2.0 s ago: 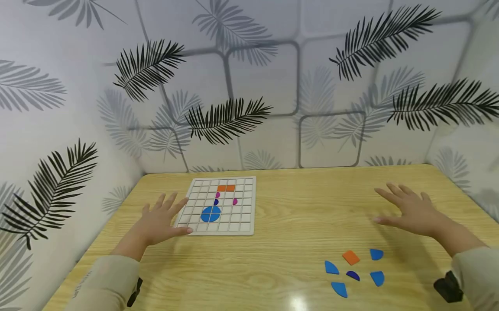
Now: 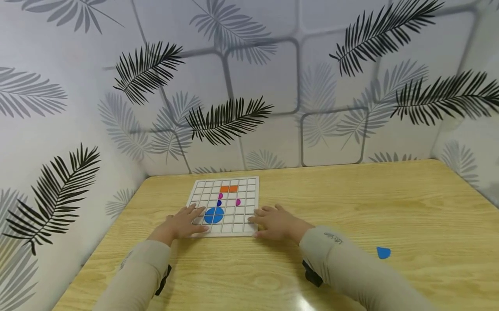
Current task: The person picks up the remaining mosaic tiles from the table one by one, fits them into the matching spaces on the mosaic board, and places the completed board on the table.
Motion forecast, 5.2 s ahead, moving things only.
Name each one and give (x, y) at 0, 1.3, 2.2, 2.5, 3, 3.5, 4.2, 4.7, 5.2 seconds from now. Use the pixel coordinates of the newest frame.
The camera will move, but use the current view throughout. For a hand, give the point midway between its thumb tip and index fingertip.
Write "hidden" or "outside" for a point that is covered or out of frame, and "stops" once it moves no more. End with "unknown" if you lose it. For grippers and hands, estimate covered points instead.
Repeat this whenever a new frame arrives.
white grid mosaic board: (222, 206) (225, 209) (229, 213) (234, 215) (246, 219) (257, 219) (268, 221) (274, 222) (274, 221)
right hand: (252, 221) (251, 225) (259, 229) (266, 230) (280, 235) (290, 237) (304, 241) (311, 242) (312, 243)

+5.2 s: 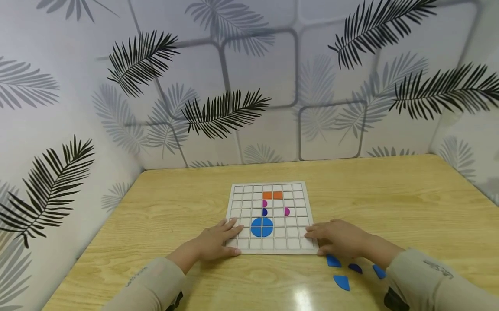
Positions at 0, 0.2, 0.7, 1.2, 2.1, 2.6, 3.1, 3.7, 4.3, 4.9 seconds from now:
blue quarter-circle tile: (378, 246) (378, 246) (378, 246) (378, 246) (378, 246) (378, 246) (377, 245) (379, 246) (370, 240) (347, 231)
right hand: (307, 237) (308, 237) (321, 233) (345, 235) (364, 235) (365, 238) (364, 239) (368, 236) (360, 229) (340, 222)

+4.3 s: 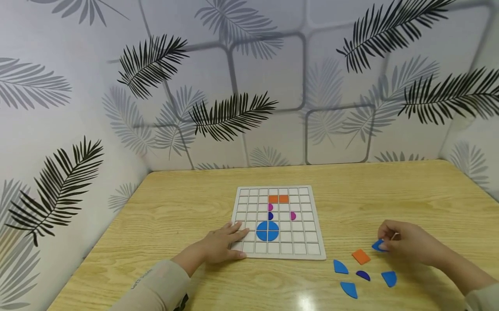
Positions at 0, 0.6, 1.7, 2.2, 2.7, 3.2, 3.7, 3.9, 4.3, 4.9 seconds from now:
blue quarter-circle tile: (379, 246) (355, 236) (321, 234) (308, 234) (301, 235) stops
right hand: (369, 235) (348, 227) (316, 224) (304, 224) (297, 224) (294, 225) stops

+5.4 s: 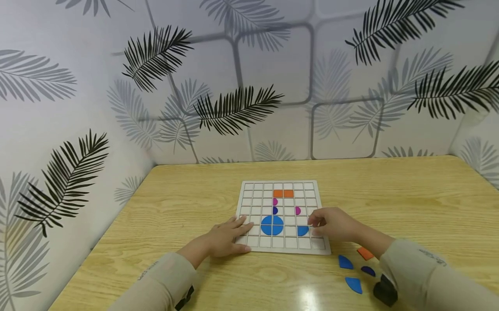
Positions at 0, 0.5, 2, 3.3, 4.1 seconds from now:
blue quarter-circle tile: (395, 275) (395, 275) (395, 276) (397, 274) (376, 260)
right hand: (307, 223) (324, 225) (379, 256) (383, 262) (366, 246)

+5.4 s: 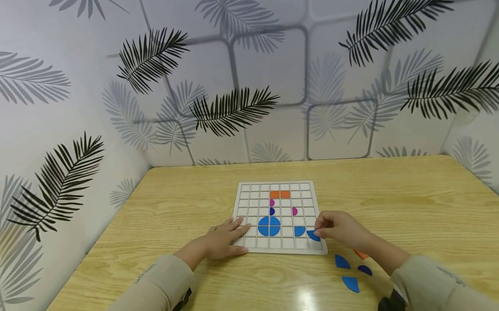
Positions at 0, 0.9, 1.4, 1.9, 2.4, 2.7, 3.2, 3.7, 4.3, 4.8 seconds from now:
blue quarter-circle tile: (314, 235) (293, 225) (289, 226) (288, 228) stops
right hand: (311, 225) (292, 217) (287, 217) (286, 218) (288, 220) (288, 219) (291, 221) (303, 224) (317, 226) (327, 232)

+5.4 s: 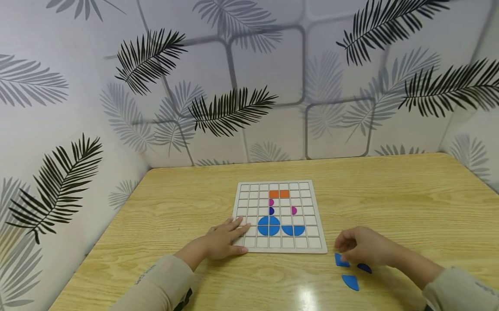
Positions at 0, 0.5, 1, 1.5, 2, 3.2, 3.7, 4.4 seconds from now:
blue quarter-circle tile: (342, 261) (340, 260) (340, 259) (338, 252) (329, 238) (305, 217) (294, 216) (288, 219)
right hand: (331, 247) (331, 251) (331, 251) (331, 245) (323, 232) (302, 210) (292, 209) (286, 211)

